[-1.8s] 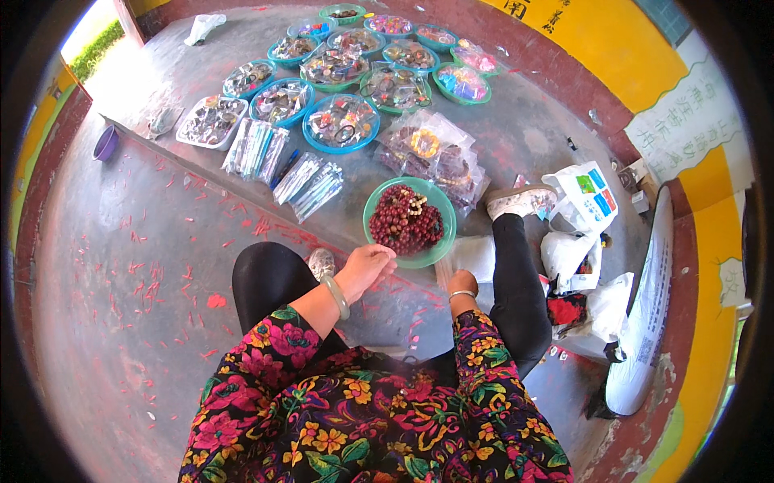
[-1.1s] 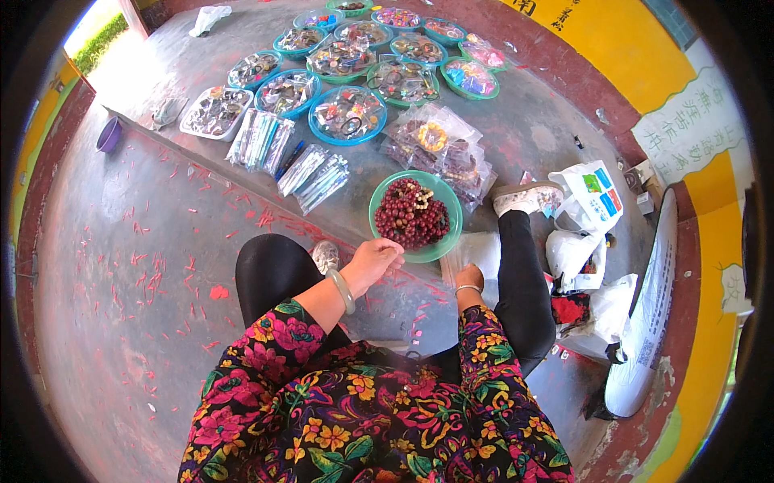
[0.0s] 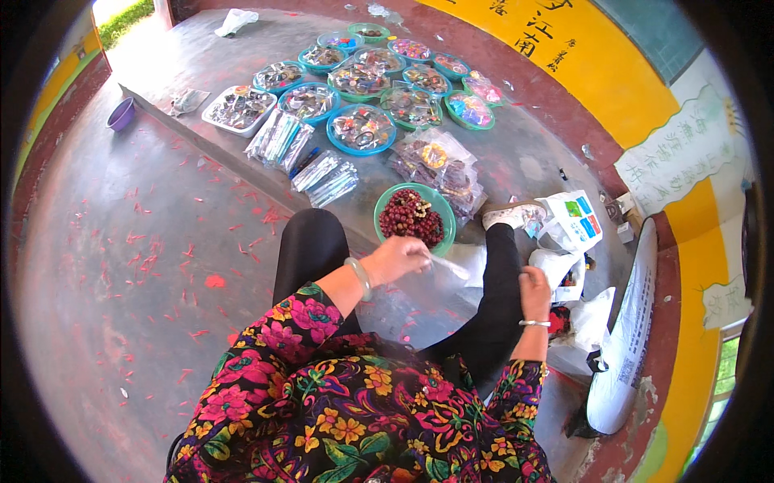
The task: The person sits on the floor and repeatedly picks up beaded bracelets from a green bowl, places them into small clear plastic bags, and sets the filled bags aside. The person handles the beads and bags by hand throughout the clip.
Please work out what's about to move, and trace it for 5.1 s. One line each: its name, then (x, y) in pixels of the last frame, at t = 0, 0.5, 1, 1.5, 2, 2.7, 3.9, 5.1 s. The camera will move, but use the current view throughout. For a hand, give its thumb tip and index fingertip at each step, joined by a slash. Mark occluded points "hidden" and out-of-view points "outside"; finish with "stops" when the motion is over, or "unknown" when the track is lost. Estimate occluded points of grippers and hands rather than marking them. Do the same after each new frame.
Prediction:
clear plastic zip bag: (449, 267) (435, 239) (437, 248) (426, 245) (440, 289) (417, 265) (400, 271) (399, 287)
left hand: (425, 260)/(428, 262) (409, 211)/(416, 213) (415, 219)/(420, 223) (406, 222)/(408, 226) (429, 281)/(429, 280) (405, 247)/(401, 242) (405, 253)/(407, 256) (403, 262)/(406, 264)
right hand: (525, 274)/(525, 272) (526, 350)/(518, 349) (533, 412)/(525, 408) (519, 377)/(511, 372) (495, 311)/(511, 293) (431, 275)/(427, 276) (415, 261)/(418, 258) (413, 261)/(413, 264)

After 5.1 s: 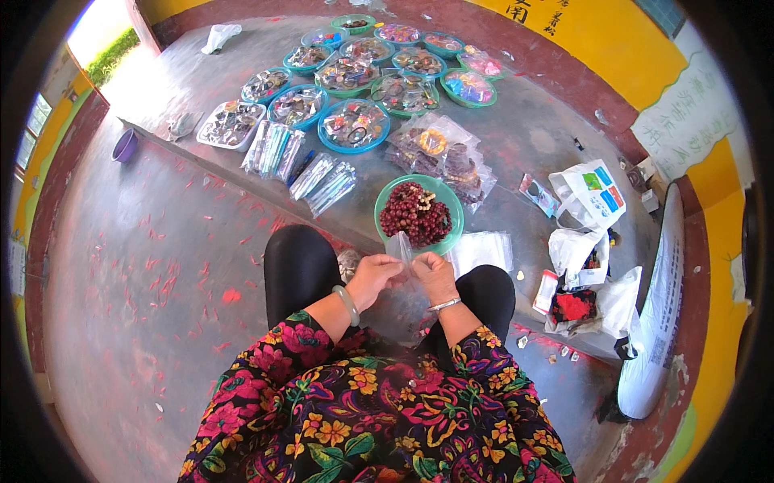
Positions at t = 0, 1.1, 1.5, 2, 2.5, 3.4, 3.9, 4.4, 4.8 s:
clear plastic zip bag: (399, 290) (409, 288) (403, 297) (397, 298) (405, 299) (412, 276) (409, 273) (410, 252) (480, 227)
dark red beaded bracelet: hidden hidden hidden (417, 218) (417, 218) (412, 258) (410, 263) (408, 267) (472, 242)
left hand: (399, 264)/(403, 266) (384, 268)/(395, 251) (392, 266)/(391, 265) (390, 271)/(388, 274) (390, 265)/(387, 269) (394, 253)/(395, 253) (398, 255)/(399, 254) (382, 233)/(391, 233) (386, 238)/(395, 241)
right hand: (412, 261)/(413, 264) (427, 265)/(431, 264) (423, 248)/(424, 248) (411, 228)/(422, 221) (415, 219)/(421, 212) (433, 258)/(428, 249) (424, 256)/(419, 239) (422, 271)/(417, 261) (482, 231)/(476, 231)

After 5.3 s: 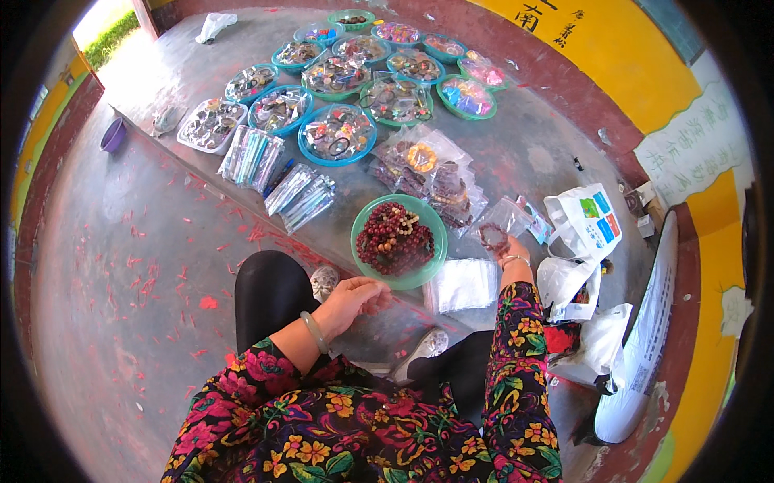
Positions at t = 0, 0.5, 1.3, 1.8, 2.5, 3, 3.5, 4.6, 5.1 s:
clear plastic zip bag: (463, 285) (463, 285) (455, 295) (445, 306) (342, 387) (341, 370) (350, 378) (339, 354) (356, 355)
left hand: (379, 285)/(387, 290) (386, 289)/(392, 293) (383, 289)/(389, 294) (387, 289)/(392, 290) (395, 301)/(394, 294) (398, 304)/(393, 301) (396, 305)/(392, 295) (390, 296)/(392, 294) (387, 301)/(386, 299)
right hand: (508, 237)/(500, 239) (454, 273)/(456, 277) (466, 282)/(466, 287) (476, 278)/(478, 280) (407, 309)/(406, 303) (414, 304)/(412, 305) (417, 309)/(416, 308) (403, 297)/(404, 301) (414, 287)/(413, 290)

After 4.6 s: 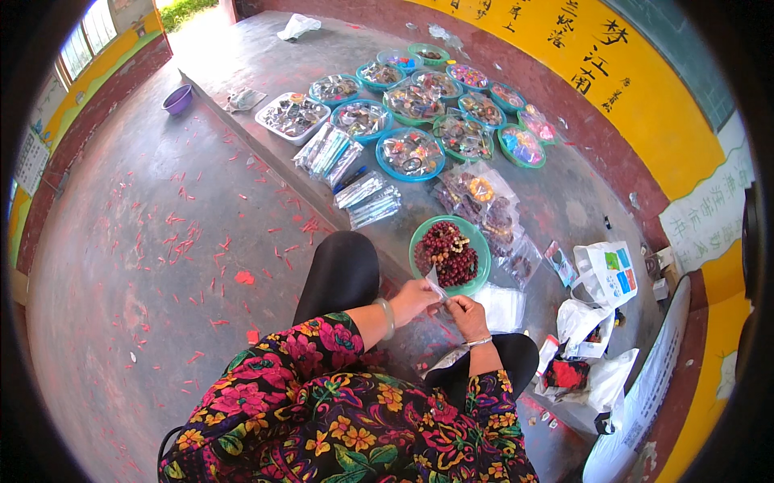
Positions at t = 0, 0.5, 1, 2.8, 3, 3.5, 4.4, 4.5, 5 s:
clear plastic zip bag: (438, 299) (443, 302) (433, 314) (434, 330) (436, 322) (440, 321) (451, 304) (455, 307) (439, 290)
dark red beaded bracelet: hidden hidden hidden (465, 269) (480, 274) (455, 302) (446, 308) (445, 308) (439, 311)
left hand: (440, 297)/(441, 297) (437, 301)/(435, 300) (421, 310)/(423, 305) (422, 303)/(419, 304) (424, 302)/(423, 301) (430, 300)/(428, 300) (431, 303)/(432, 300) (436, 303)/(438, 301) (412, 240)/(438, 255)
right hand: (448, 302)/(448, 307) (459, 296)/(457, 299) (446, 308)/(449, 305) (470, 268)/(473, 264) (486, 277)/(485, 268) (465, 305)/(463, 294) (472, 305)/(467, 289) (475, 309)/(473, 286) (455, 320)/(448, 309)

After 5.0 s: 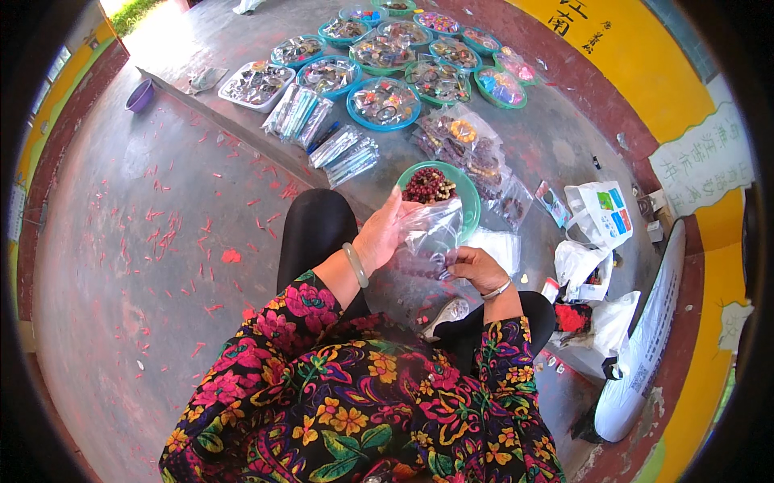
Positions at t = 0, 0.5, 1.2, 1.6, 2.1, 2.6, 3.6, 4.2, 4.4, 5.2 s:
clear plastic zip bag: (429, 239) (438, 220) (471, 231) (519, 228) (512, 197) stops
dark red beaded bracelet: (433, 262) (445, 240) (470, 238) (515, 232) (509, 203) stops
clear plastic zip bag: (497, 250) (497, 250) (497, 250) (497, 250) (497, 250) (497, 250) (500, 245) (523, 226) (498, 236) (446, 244)
left hand: (395, 189)/(424, 203) (426, 238)/(434, 228) (414, 232)/(416, 231) (427, 251)/(433, 250) (430, 253)/(435, 257) (429, 251)/(434, 254) (425, 242)/(430, 246) (429, 243)/(434, 247) (440, 239)/(442, 243) (432, 246)/(433, 246)
right hand: (450, 270)/(442, 259) (461, 243)/(456, 234) (485, 236)/(481, 231) (530, 229)/(528, 225) (516, 227)/(513, 230) (506, 256)/(502, 257) (469, 266)/(472, 264) (498, 241)/(500, 247) (478, 250)/(480, 259) (450, 250)/(448, 257)

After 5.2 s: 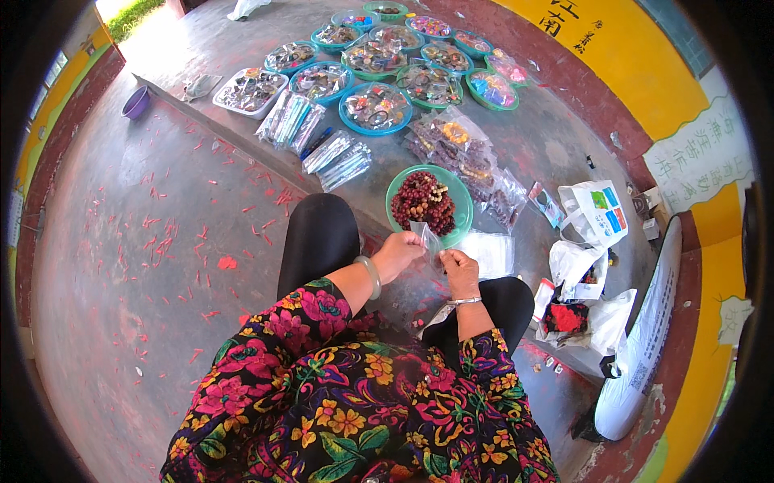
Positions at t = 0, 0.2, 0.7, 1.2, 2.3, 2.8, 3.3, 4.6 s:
clear plastic zip bag: (427, 245) (426, 248) (424, 270) (420, 277) (417, 288) (422, 290) (422, 291) (424, 276)
dark red beaded bracelet: hidden hidden hidden hidden hidden (425, 196) (449, 212) (437, 257)
left hand: (424, 249)/(426, 249) (422, 250)/(421, 247) (407, 264)/(417, 257) (406, 258)/(416, 255) (410, 268)/(412, 264) (408, 277)/(410, 272) (410, 270)/(410, 268) (412, 253)/(411, 252)
right hand: (442, 253)/(440, 260) (445, 252)/(446, 257) (438, 259)/(442, 261) (445, 261)/(446, 256) (433, 223)/(436, 212) (418, 209)/(418, 200) (450, 216)/(456, 210) (454, 261)/(448, 253)

